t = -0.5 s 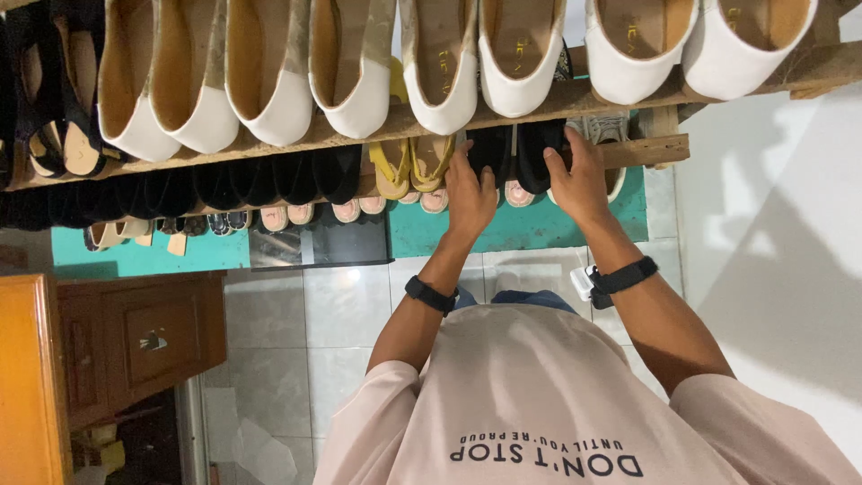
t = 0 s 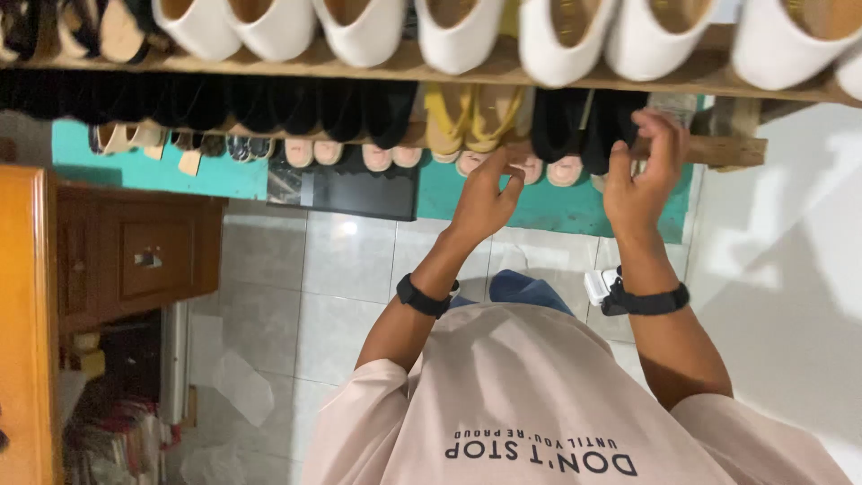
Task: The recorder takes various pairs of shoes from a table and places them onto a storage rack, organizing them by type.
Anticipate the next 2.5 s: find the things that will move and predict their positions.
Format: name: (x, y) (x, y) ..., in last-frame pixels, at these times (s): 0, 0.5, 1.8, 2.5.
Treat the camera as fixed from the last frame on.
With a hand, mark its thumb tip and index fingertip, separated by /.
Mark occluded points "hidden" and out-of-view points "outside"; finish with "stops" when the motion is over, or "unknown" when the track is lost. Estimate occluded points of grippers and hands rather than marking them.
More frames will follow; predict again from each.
left hand: (520, 173)/(517, 154) (220, 309)/(222, 300) outside outside
right hand: (620, 146)/(634, 118) (331, 229)/(327, 226) outside outside

